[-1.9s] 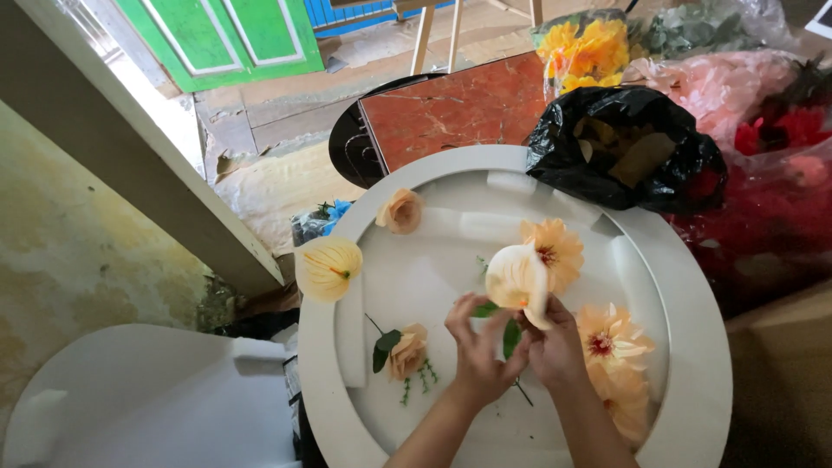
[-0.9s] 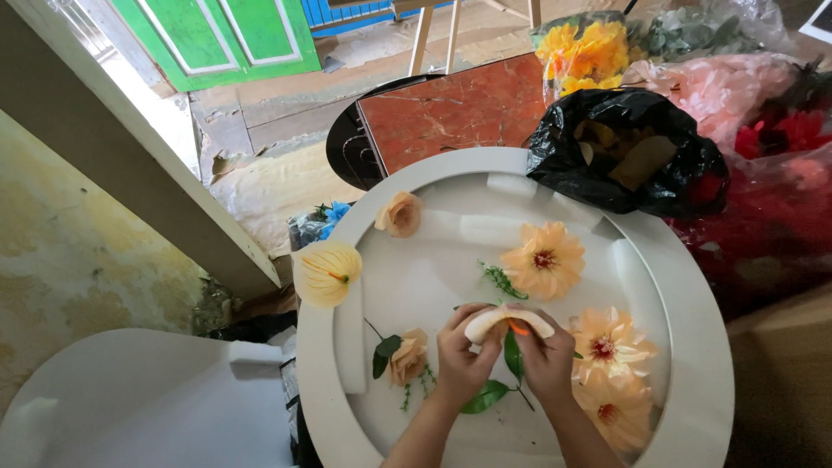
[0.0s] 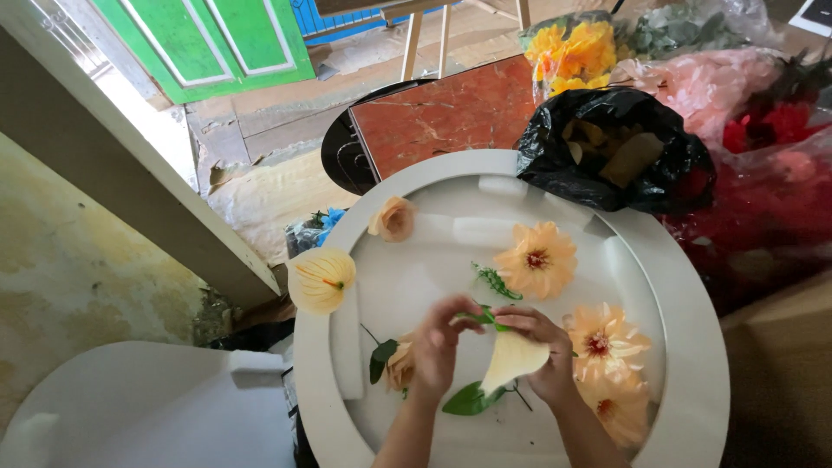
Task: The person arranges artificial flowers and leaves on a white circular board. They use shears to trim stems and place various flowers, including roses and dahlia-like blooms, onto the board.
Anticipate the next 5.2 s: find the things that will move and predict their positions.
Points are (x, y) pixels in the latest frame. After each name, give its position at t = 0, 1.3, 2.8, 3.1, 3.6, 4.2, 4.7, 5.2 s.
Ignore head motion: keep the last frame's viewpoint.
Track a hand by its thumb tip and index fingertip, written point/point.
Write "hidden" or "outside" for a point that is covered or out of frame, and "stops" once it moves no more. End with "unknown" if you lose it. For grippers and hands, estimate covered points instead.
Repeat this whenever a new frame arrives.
cream anthurium with orange spadix: (512, 356) (472, 340) (468, 320) (460, 313) (498, 319) (484, 329) (519, 325) (505, 318)
left hand: (438, 334)/(469, 305) (456, 301)/(456, 306) (464, 301)/(480, 318) (453, 296)/(468, 300) (480, 308)/(493, 315) (484, 309)/(492, 330) (489, 318)/(505, 304) (487, 319)/(499, 308)
right hand: (505, 335)/(497, 322) (489, 360)/(471, 317) (493, 326)/(483, 329) (499, 325)/(499, 319) (502, 325)/(502, 323) (492, 332)/(493, 325) (510, 328)/(513, 330) (500, 336)/(498, 322)

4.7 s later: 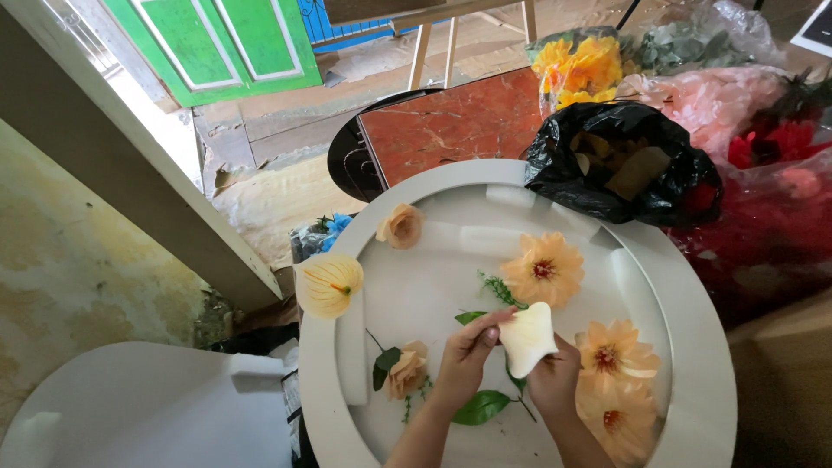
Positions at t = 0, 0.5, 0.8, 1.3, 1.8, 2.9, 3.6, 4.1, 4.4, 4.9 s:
cream anthurium with orange spadix: (526, 337) (513, 329) (501, 325) (517, 325) (512, 312) (495, 368) stops
peach rose: (399, 226) (399, 226) (399, 226) (399, 226) (399, 226) (470, 323) (450, 362) stops
left hand: (496, 329)/(512, 315) (493, 330)/(505, 319) (493, 333)/(505, 329) (495, 329)/(509, 321) (512, 339)/(504, 311) (470, 277)/(469, 268) (355, 270)/(388, 219) (364, 261)/(413, 222) (426, 244)/(426, 221) (437, 261)/(448, 244)
right hand: (516, 339)/(518, 342) (507, 347)/(505, 333) (502, 354)/(500, 336) (513, 339)/(511, 339) (513, 338)/(510, 323) (555, 319)/(551, 316) (553, 323)/(549, 317) (548, 322)/(547, 315) (543, 326)/(537, 320) (532, 328)/(525, 323)

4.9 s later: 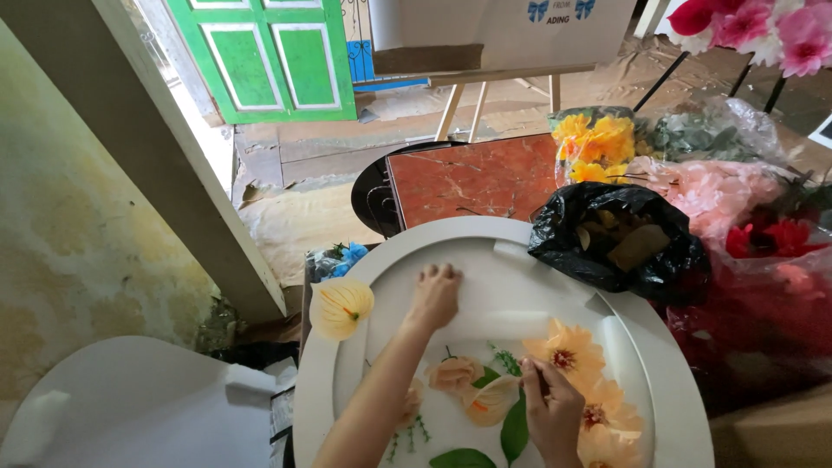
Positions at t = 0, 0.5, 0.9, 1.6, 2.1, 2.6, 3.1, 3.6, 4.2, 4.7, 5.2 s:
long white foam strip: (494, 325) (484, 330) (448, 305) (423, 275) (421, 257) (426, 251) (419, 252) (422, 252) (430, 246) stops
small white foam piece: hidden hidden hidden (462, 307) (470, 313) (449, 297) (414, 332) stops
left hand: (446, 293)/(457, 279) (466, 313)/(462, 313) (437, 314)/(434, 292) (425, 313)/(418, 283) (414, 287)/(422, 263) (409, 259)/(407, 260) (401, 262)/(402, 262) (400, 267)/(402, 264) (399, 269)/(403, 269) stops
right hand: (526, 365)/(521, 360) (517, 345)/(515, 320) (509, 348)/(491, 317) (486, 286)/(479, 258) (479, 329)/(469, 303) (461, 307)/(460, 295) (450, 265)/(457, 256) (452, 265)/(469, 260) (447, 263)/(475, 253) (435, 271)/(472, 247) (444, 265)/(482, 245)

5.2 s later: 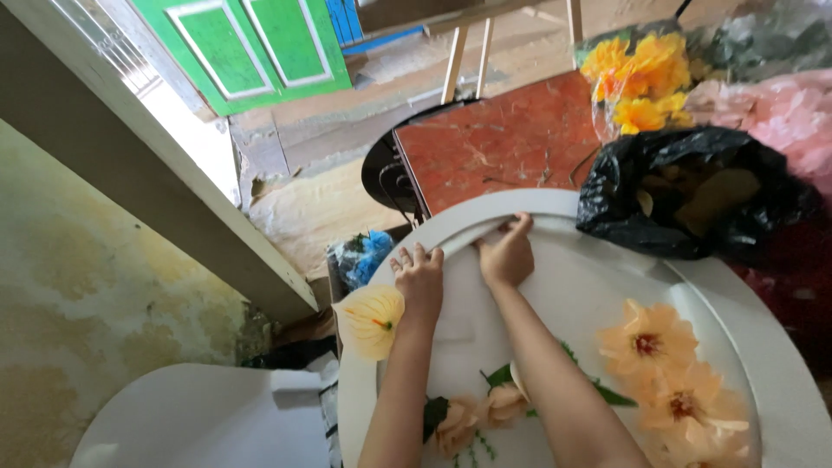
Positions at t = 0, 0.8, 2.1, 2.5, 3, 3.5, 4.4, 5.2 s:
long white foam strip: (465, 238) (460, 238) (461, 245) (468, 241) (459, 246) (455, 244) (449, 243) (449, 243)
small white foam piece: (455, 329) (455, 329) (433, 283) (440, 285) (435, 271) (448, 266) (460, 287) (472, 280)
left hand: (426, 257)/(433, 259) (423, 263)/(424, 253) (416, 270)/(415, 258) (423, 275)/(419, 258) (414, 273)/(415, 258) (410, 267)/(414, 257) (435, 284)/(431, 265) (456, 283)/(464, 291)
right hand: (475, 243)/(517, 214) (492, 239)/(515, 221) (427, 280)/(438, 274) (421, 299)/(444, 272) (418, 282)/(444, 265) (449, 275)/(452, 259) (465, 304)/(459, 274) (473, 286)/(481, 294)

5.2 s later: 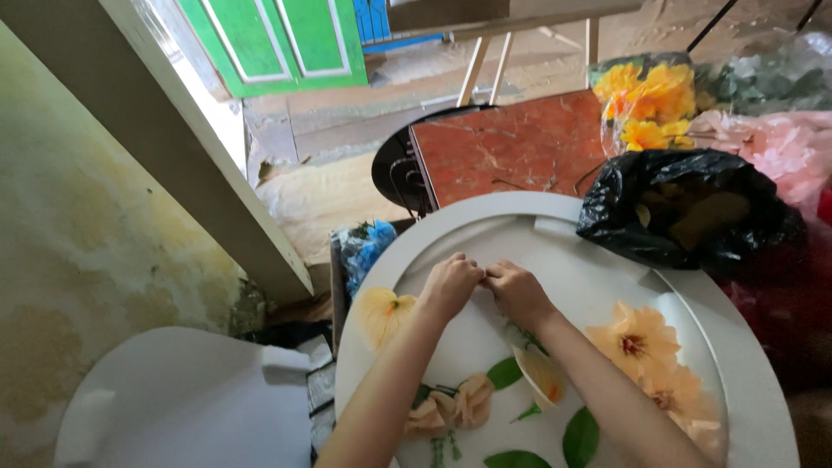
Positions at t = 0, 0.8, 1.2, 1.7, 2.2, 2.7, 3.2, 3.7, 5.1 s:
small white foam piece: (482, 276) (474, 277) (467, 277) (471, 274) (456, 275) (458, 259) (444, 261) (448, 256) hidden
left hand: (466, 277)/(473, 286) (460, 281)/(463, 284) (448, 279)/(452, 285) (453, 272)/(456, 280) (417, 263)/(423, 258) (425, 264)/(426, 266) (423, 269)/(422, 265) (425, 272)/(424, 264) (418, 263)/(432, 253)
right hand: (482, 281)/(489, 290) (481, 286)/(475, 281) (475, 281)/(474, 276) (480, 279)/(483, 286) (466, 274)/(464, 267) (445, 273)/(471, 254) (448, 267)/(453, 258) (458, 259)/(463, 254) (453, 268)/(439, 246)

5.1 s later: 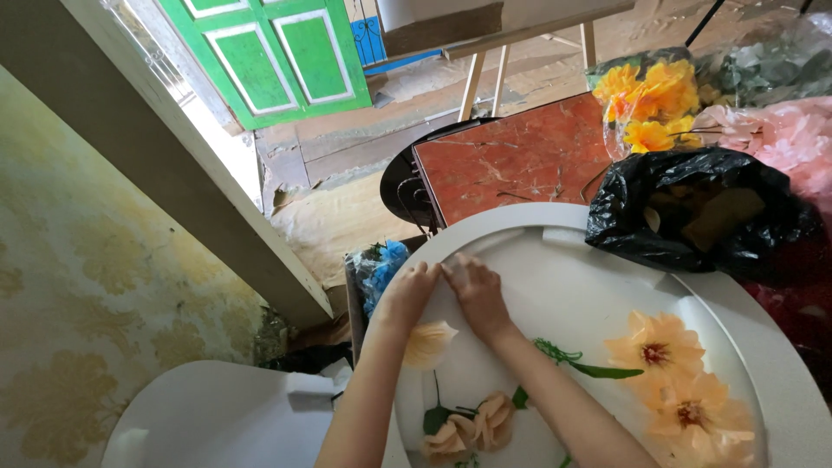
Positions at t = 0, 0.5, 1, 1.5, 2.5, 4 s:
left hand: (424, 283)/(437, 271) (427, 281)/(430, 284) (425, 287)/(428, 289) (423, 284)/(427, 285) (300, 262)/(308, 259) (141, 316)/(143, 294)
right hand: (458, 286)/(442, 265) (453, 284)/(457, 277) (450, 292)/(447, 287) (449, 290)/(449, 288) (454, 294)/(432, 274) (447, 268)/(453, 274)

